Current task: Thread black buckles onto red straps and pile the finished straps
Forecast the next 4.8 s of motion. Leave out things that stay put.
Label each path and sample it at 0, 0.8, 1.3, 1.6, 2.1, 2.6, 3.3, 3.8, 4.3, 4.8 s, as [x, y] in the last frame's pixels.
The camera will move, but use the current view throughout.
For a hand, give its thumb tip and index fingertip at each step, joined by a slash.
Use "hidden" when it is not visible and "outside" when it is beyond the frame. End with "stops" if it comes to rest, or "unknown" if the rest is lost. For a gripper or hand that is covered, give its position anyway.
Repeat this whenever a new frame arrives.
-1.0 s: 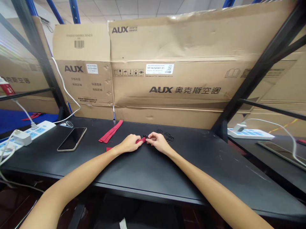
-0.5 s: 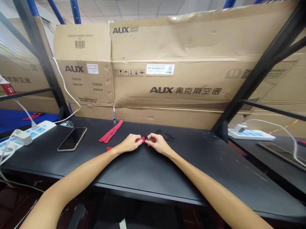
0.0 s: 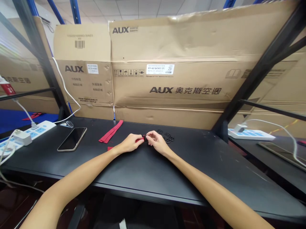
red strap: [139, 140] [140, 141] [134, 136] [133, 143] [132, 145] [128, 146] [128, 148] [124, 151] [126, 154] [130, 149]
black ring buckle: [145, 137] [145, 139] [139, 144] [132, 152] [127, 154] [119, 154] [117, 156] [117, 156] [121, 160] [122, 152]
left hand: [143, 140]/[142, 144] [143, 141]/[143, 145] [130, 132]/[132, 132] [133, 132]/[138, 131] [139, 137]/[139, 130] [139, 136]/[139, 136] [140, 136]/[141, 138] [141, 139]/[141, 142] [144, 136]/[147, 135] [144, 139]/[142, 143]
right hand: [147, 136]/[147, 137] [147, 139]/[146, 140] [144, 145]/[143, 145] [143, 142]/[145, 137] [143, 143]/[142, 138] [143, 144]/[139, 138] [144, 146]/[143, 144] [148, 136]/[146, 135] [146, 138]/[144, 140] [144, 139]/[144, 141]

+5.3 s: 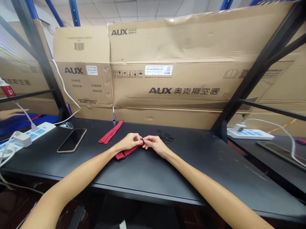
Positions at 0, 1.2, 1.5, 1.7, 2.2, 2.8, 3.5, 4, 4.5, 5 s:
red strap: [130, 150] [130, 150] [140, 141] [142, 140] [145, 141] [140, 145] [135, 140] [137, 139] [137, 138] [140, 141]
left hand: [143, 141]/[140, 143] [144, 142]/[141, 142] [146, 146]/[144, 140] [145, 144]/[141, 140] [144, 147]/[142, 142] [136, 147]/[137, 139] [128, 138]/[125, 135] [134, 133]/[133, 131] [137, 132]/[137, 138] [140, 139]/[136, 144]
right hand: [144, 140]/[142, 141] [144, 141]/[143, 142] [145, 139]/[144, 137] [147, 137]/[147, 134] [149, 136]/[148, 134] [142, 146]/[141, 144] [144, 144]/[145, 141] [144, 142]/[145, 139] [145, 139]/[144, 135] [143, 143]/[141, 137]

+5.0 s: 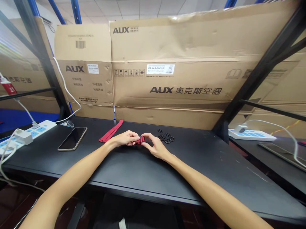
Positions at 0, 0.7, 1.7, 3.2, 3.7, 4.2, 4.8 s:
red strap: [140, 141] [142, 140] [146, 142] [144, 144] [143, 143] [143, 139] [144, 136]
left hand: [141, 138]/[137, 143] [142, 137]/[139, 140] [143, 142]/[144, 138] [143, 141]/[138, 146] [143, 141]/[140, 146] [143, 137]/[141, 141] [144, 140]/[141, 135]
right hand: [143, 143]/[141, 137] [143, 143]/[142, 139] [141, 143]/[142, 142] [140, 146]/[141, 141] [141, 145]/[140, 139] [145, 137]/[146, 140] [149, 133]/[150, 138]

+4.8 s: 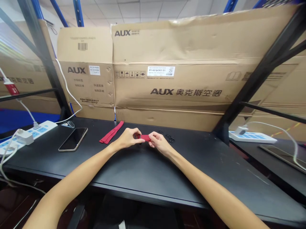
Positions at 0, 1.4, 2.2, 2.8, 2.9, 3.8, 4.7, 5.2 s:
red strap: [145, 137] [138, 123] stops
left hand: [145, 141]/[142, 136] [140, 144]/[139, 134] [140, 144]/[139, 134] [139, 142]/[139, 136] [134, 137]/[134, 134] [132, 130]/[131, 130] [139, 144]/[138, 144] [139, 150]/[139, 145]
right hand: [150, 134]/[150, 139] [144, 147]/[144, 137] unknown

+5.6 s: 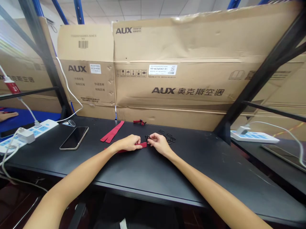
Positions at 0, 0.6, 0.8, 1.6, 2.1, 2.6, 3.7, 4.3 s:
red strap: [134, 147] [143, 141] [143, 141] [142, 139] [137, 139] [136, 146] [129, 148] [127, 150]
black ring buckle: [147, 139] [147, 137] [147, 138] [145, 138] [137, 136] [136, 150] [125, 151] [126, 152]
left hand: [142, 147]/[139, 146] [143, 140]/[141, 144] [144, 141]/[141, 144] [144, 139]/[143, 143] [134, 134]/[135, 135] [140, 135]/[138, 136] [143, 139]/[143, 142] [144, 141]/[145, 145]
right hand: [148, 140]/[149, 139] [147, 139]/[150, 139] [147, 140]/[148, 141] [148, 138]/[146, 139] [146, 144]/[144, 145] [154, 138]/[158, 135] [148, 142]/[146, 140] [150, 138]/[145, 134]

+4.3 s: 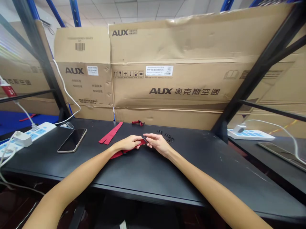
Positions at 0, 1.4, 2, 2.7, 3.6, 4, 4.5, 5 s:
red strap: [125, 151] [141, 138] [145, 136] [143, 142] [139, 138] [140, 141] [141, 140] [143, 139]
left hand: [142, 142]/[143, 146] [144, 142]/[144, 137] [142, 142]/[141, 135] [141, 145]/[142, 140] [139, 133]/[139, 134] [142, 137]/[138, 143] [142, 135]/[139, 140] [143, 134]/[140, 140]
right hand: [147, 138]/[144, 134] [145, 141]/[143, 140] [153, 135]/[153, 132] [144, 144]/[144, 141] [145, 141]/[145, 138] stops

